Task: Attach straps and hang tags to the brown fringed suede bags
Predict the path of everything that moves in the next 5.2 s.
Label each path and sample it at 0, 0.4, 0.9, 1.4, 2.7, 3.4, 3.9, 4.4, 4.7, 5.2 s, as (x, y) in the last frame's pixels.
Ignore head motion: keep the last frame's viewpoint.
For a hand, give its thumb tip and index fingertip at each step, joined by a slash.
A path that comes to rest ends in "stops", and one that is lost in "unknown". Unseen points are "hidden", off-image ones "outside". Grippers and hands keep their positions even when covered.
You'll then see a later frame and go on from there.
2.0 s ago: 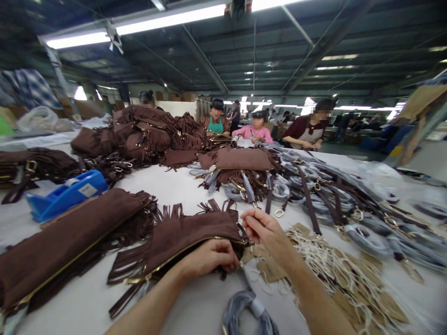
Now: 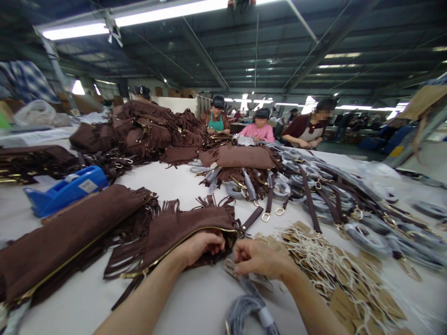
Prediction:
coiled strap in gray plastic wrap: (251, 318) (249, 316) (249, 314) (246, 311) (241, 309) (239, 294) (238, 292) (240, 289) (239, 287) (229, 277)
left hand: (222, 244)/(222, 248) (230, 258)/(232, 253) (233, 251)/(231, 254) (231, 246)/(228, 247) (225, 244)/(227, 244) (234, 248)/(232, 250) (233, 247)/(232, 250) (237, 255)/(231, 257) (236, 254)/(240, 252) (237, 240)/(241, 243)
right hand: (239, 272)/(238, 263) (240, 263)/(242, 255) (242, 262)/(240, 257) (236, 263)/(232, 255) (226, 247)/(235, 258) (231, 238)/(235, 250) (231, 234)/(232, 241) (231, 234)/(236, 240) (232, 230)/(235, 235) (237, 226)/(233, 221)

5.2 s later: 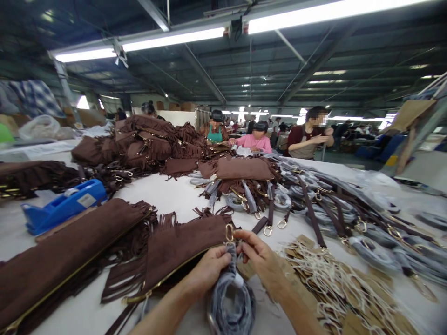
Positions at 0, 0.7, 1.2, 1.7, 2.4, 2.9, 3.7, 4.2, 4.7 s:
coiled strap in gray plastic wrap: (233, 301) (232, 306) (235, 306) (235, 306) (235, 307) (234, 308) (234, 308) (237, 313) (237, 316)
left hand: (240, 259)/(244, 261) (232, 263)/(238, 271) (223, 263)/(224, 258) (225, 255)/(219, 245) (225, 255)/(229, 255) (225, 248)/(227, 255) (223, 254)/(226, 261) (225, 263)/(228, 270) (223, 265)/(227, 271)
right hand: (239, 243)/(235, 236) (232, 251)/(226, 256) (231, 251)/(231, 251) (228, 253)/(225, 257) (232, 253)/(229, 263) (231, 247)/(229, 256) (231, 253)/(231, 266) (235, 262)/(236, 277) (232, 265)/(232, 277)

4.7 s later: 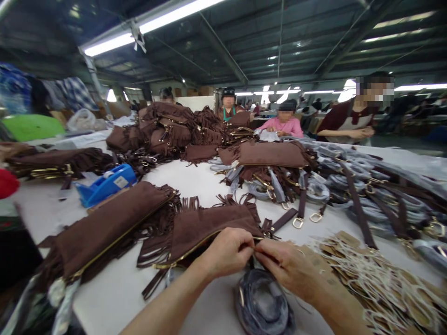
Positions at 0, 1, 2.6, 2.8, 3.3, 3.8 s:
brown fringed suede bag: (210, 227) (210, 227) (214, 241) (209, 235) (201, 237) (187, 245)
left hand: (247, 250)/(251, 257) (247, 246)/(250, 254) (203, 242)/(207, 252) (205, 256)/(211, 269) (181, 274)/(207, 256) (152, 303)/(177, 263)

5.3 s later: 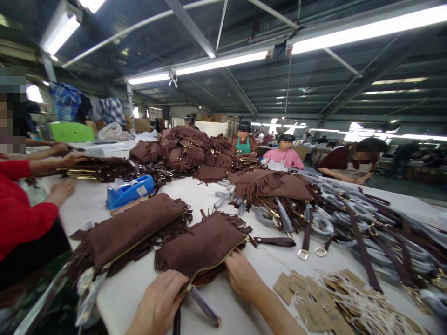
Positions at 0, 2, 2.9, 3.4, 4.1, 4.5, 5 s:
kraft hang tag with white string: hidden hidden (289, 237) (294, 249) (299, 291) (284, 282) (299, 263)
right hand: (233, 262)/(217, 254) (284, 269)/(286, 266) (288, 237)/(281, 236) (294, 249)/(287, 248) (295, 293)/(290, 291) (280, 266)/(281, 270) (302, 251)/(299, 254)

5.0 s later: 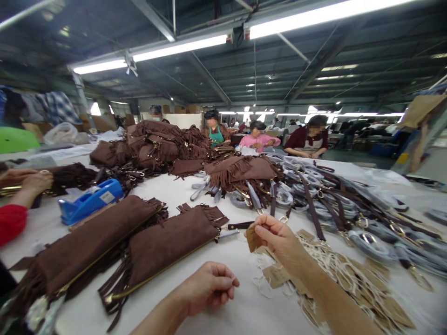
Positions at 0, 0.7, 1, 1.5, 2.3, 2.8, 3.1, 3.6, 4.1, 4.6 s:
brown fringed suede bag: (171, 242) (173, 240) (174, 239) (172, 237) (171, 235) (174, 230) (171, 231) (173, 231) (177, 233) (182, 235)
kraft hang tag with white string: (254, 237) (239, 252) (240, 243) (245, 245) (256, 240) (257, 236) stops
left hand: (234, 287)/(237, 286) (229, 223)/(228, 226) (219, 228)/(221, 230) (220, 230)/(223, 229) (220, 213)/(219, 215) (218, 211)/(217, 213) (214, 210)/(215, 214) (212, 212)/(215, 215) (212, 207)/(214, 213) (215, 208)/(215, 213)
right hand: (255, 226)/(256, 229) (224, 231)/(225, 238) (228, 219)/(229, 228) (229, 219)/(227, 226) (226, 224)/(224, 228) (220, 227)/(217, 232) (218, 228)/(216, 234) (222, 219)/(218, 225) (222, 220)/(217, 223) (223, 219)/(222, 226)

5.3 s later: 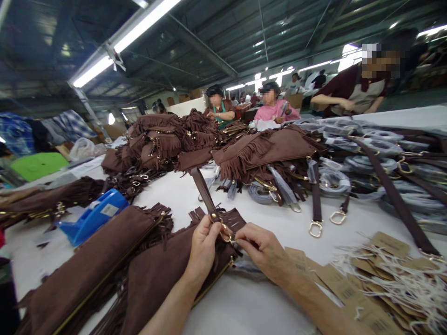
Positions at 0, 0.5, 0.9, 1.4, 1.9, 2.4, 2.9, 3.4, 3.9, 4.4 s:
kraft hang tag with white string: (297, 262) (297, 263) (296, 265) (298, 266) (262, 281) (269, 278) (270, 282) (271, 283) stops
left hand: (223, 222)/(224, 227) (224, 223)/(225, 229) (227, 228)/(228, 233) (225, 252)/(228, 253) (220, 233)/(223, 240) (231, 235)/(232, 235) (232, 237)/(233, 245) stops
right hand: (237, 239)/(235, 248) (235, 242)/(230, 250) (231, 242)/(234, 258) (232, 243)/(239, 257) (239, 250)/(235, 248) (234, 238)/(234, 249) (235, 242)/(237, 254) stops

